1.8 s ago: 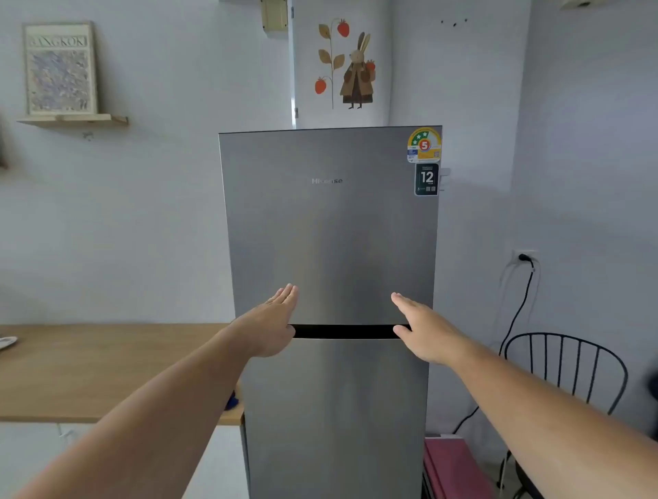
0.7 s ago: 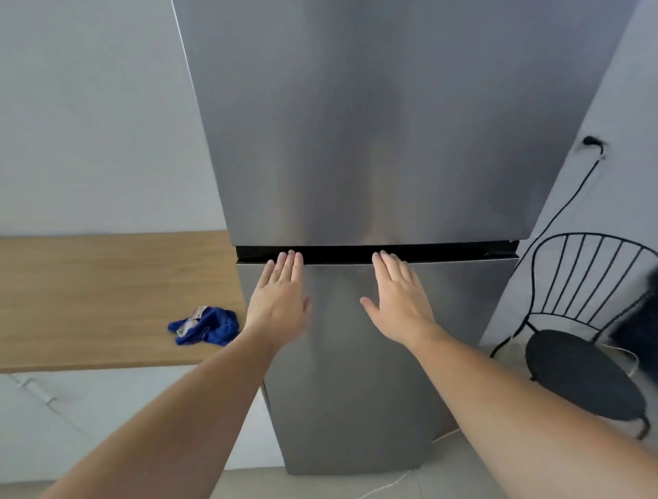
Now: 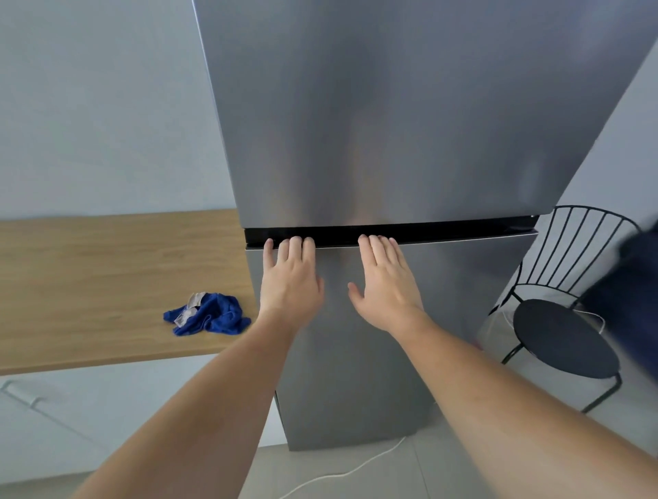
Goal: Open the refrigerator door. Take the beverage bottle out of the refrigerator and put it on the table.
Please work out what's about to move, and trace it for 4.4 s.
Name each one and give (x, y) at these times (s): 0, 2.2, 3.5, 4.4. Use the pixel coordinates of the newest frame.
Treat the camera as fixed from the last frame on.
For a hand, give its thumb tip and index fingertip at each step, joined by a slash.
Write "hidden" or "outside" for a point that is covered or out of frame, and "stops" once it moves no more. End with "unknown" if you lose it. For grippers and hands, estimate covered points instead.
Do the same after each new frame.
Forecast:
silver lower refrigerator door: (370, 348) (575, 396) stops
green plastic bottle: hidden (375, 259) (358, 273) (174, 293)
clear black-labelled bottle of blue drink: hidden (415, 252) (405, 271) (238, 294)
left hand: (311, 277)/(304, 246) (485, 327)/(481, 281) (363, 305)/(353, 275) (171, 329)/(167, 282)
right hand: (351, 282)/(367, 238) (547, 359)/(561, 329) (419, 303)/(414, 274) (267, 328)/(263, 305)

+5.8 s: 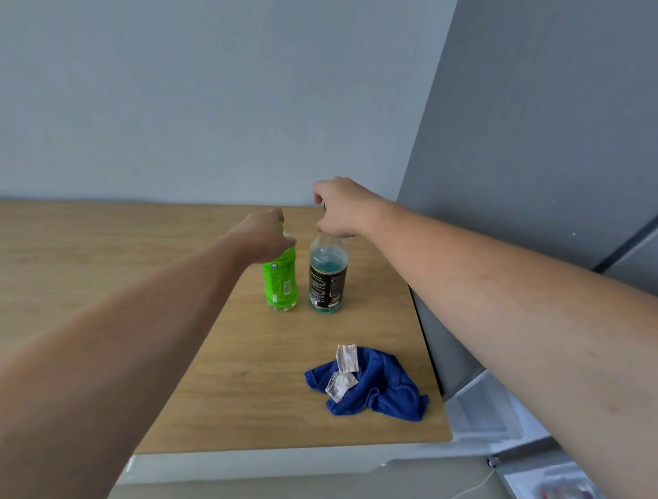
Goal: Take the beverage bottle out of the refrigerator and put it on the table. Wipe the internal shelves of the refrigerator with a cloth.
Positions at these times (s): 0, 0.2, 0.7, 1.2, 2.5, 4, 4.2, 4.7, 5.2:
cola bottle with blue label and cap: (548, 312) (548, 312) (548, 312) (544, 310) outside (258, 299) (258, 299) (258, 299) hidden
blue cloth with white tags: (368, 383) (368, 383) (368, 383) (368, 383) (368, 383) (356, 378) (358, 376) (542, 444) (536, 316)
left hand: (292, 239)/(277, 220) (303, 243)/(283, 199) (570, 485)/(578, 423) (507, 340)/(511, 302) outside/(642, 432) (349, 405)/(336, 348) (350, 390)/(352, 351) (549, 475)/(560, 426) (485, 339)/(463, 313)
right hand: (324, 223)/(321, 205) (325, 231)/(332, 187) (625, 466)/(624, 436) (535, 340)/(566, 321) outside (354, 410)/(355, 347) (360, 399)/(360, 361) (587, 480)/(575, 440) (557, 331)/(562, 323)

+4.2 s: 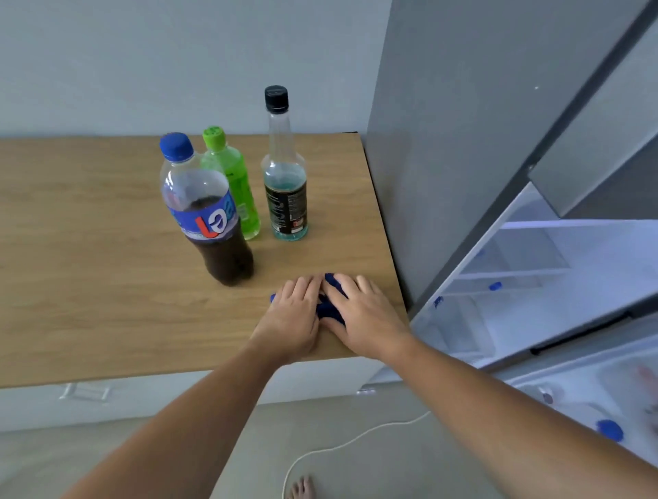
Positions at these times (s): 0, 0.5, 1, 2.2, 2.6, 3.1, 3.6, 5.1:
blue cloth with white tags: (327, 299) (497, 347) (511, 239) (421, 200) (430, 224) (456, 254) (515, 231) (472, 250)
left hand: (314, 309)/(316, 273) (503, 370)/(518, 326) (459, 262)/(438, 238) (468, 270)/(412, 240) (472, 278)/(414, 239) (468, 277)/(416, 237) (470, 280)/(417, 237) (470, 284)/(424, 240)
right hand: (323, 316)/(325, 281) (537, 370)/(531, 338) (531, 249)/(537, 242) (443, 213)/(432, 203) (442, 236)/(426, 231) (466, 269)/(449, 256) (518, 243)/(516, 227) (460, 264)/(446, 250)

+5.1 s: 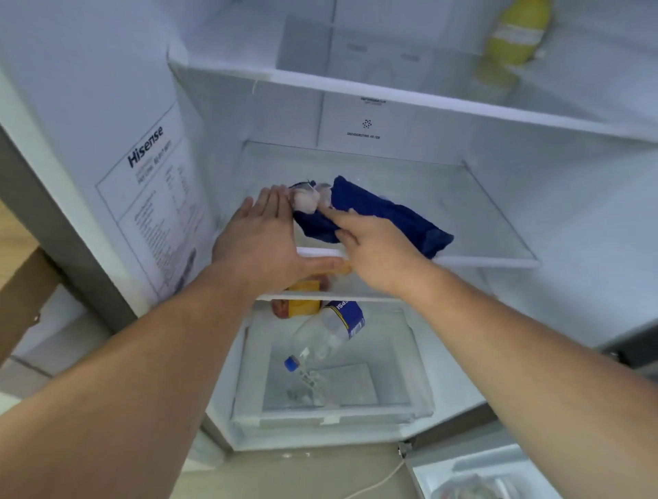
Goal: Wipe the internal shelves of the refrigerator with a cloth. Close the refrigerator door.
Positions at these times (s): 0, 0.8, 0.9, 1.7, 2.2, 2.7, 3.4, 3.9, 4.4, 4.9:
silver lower refrigerator door: (483, 475) (483, 475) (483, 475) (483, 475) (483, 475) (483, 475) (483, 475) (483, 475) (483, 475) outside
blue cloth with white tags: (370, 214) (450, 191) (466, 210) (449, 192) (418, 263) (516, 363) outside outside stops
left hand: (346, 261)/(286, 187) (342, 258)/(263, 194) (342, 259)/(265, 196) (341, 257)/(264, 191) (395, 300)/(381, 233) (508, 460)/(535, 269) outside unknown
right hand: (342, 230)/(318, 203) (473, 210)/(464, 180) (489, 240)/(488, 200) (452, 201)/(446, 198) (404, 295)/(395, 305) (443, 474)/(421, 411) outside unknown

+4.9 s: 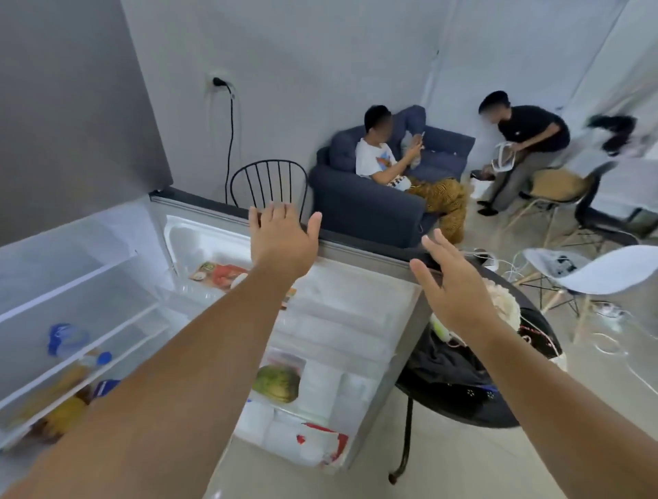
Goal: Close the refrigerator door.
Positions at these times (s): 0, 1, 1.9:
silver lower refrigerator door: (303, 329) (169, 421) (110, 394)
left hand: (314, 217)/(288, 209) outside outside
right hand: (415, 264)/(424, 239) (89, 329)/(66, 276) outside

